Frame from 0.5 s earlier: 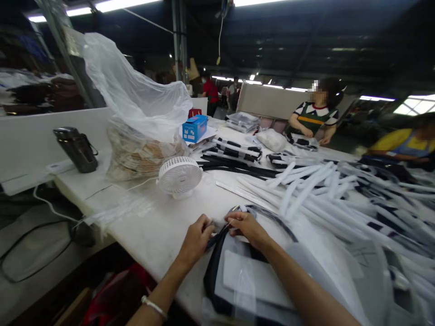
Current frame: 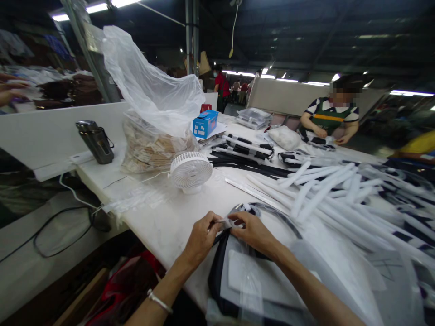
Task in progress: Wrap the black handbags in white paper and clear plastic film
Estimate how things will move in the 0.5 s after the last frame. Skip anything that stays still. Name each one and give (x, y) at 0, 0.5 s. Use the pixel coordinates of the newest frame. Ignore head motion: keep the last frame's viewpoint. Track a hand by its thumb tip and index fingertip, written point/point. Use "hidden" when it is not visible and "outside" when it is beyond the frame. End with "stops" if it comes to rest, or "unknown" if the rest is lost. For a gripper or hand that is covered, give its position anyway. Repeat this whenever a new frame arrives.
left hand: (221, 222)/(221, 226) (214, 242)/(219, 233)
right hand: (233, 231)/(226, 220) (229, 215)/(228, 220)

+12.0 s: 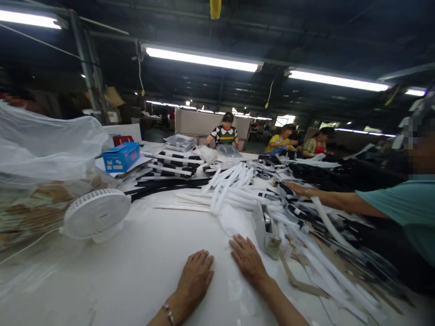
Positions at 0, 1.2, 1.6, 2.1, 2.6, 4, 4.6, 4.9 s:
left hand: (207, 270)/(213, 260) (215, 193)/(212, 184) (220, 193)/(228, 185) (224, 211)/(229, 201) (221, 227)/(224, 219) stops
right hand: (233, 251)/(229, 241) (234, 249)/(231, 244) (230, 253)/(231, 247) (228, 255)/(229, 243) (236, 249)/(233, 241) (305, 288)/(305, 268) (305, 232)/(304, 231) (287, 210)/(289, 206)

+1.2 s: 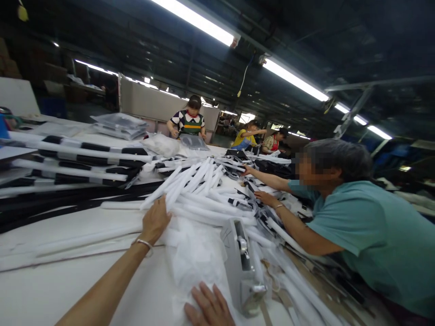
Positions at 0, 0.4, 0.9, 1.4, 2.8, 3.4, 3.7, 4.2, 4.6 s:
coiled black strap in white wrap: hidden hidden hidden hidden hidden hidden (262, 217) (256, 210) (249, 215)
left hand: (167, 210)/(164, 195) (175, 210)/(189, 196) (178, 248)/(189, 229) (171, 283)/(178, 265) (170, 280)/(175, 264) (170, 280)/(176, 265) (169, 282)/(176, 267) (172, 285)/(177, 268) (172, 285)/(178, 269)
right hand: (193, 323)/(188, 309) outside/(187, 307) outside/(185, 303) outside/(191, 303) outside/(286, 308) (290, 262)/(285, 255) (263, 225)/(264, 218) (253, 222)/(254, 215) (242, 224)/(243, 209)

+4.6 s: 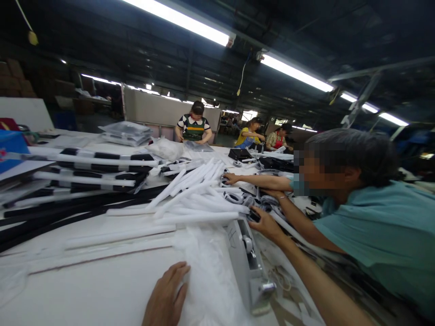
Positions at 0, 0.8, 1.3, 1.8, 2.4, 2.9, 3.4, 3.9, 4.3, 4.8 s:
bunch of white foam tubes: hidden (209, 205) (209, 205) (209, 205) (220, 209) (275, 172) (174, 216) (169, 217) (184, 201) (174, 205)
coiled black strap in white wrap: (255, 214) (260, 212) (263, 211) hidden hidden hidden hidden hidden hidden hidden

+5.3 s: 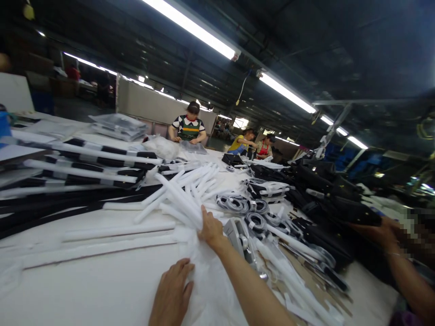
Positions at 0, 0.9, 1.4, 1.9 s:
bunch of white foam tubes: (184, 202) (178, 199) (164, 189) (164, 189)
right hand: (202, 234)/(202, 208) (197, 216)/(199, 196) (140, 214)/(141, 201) (162, 215)/(161, 206)

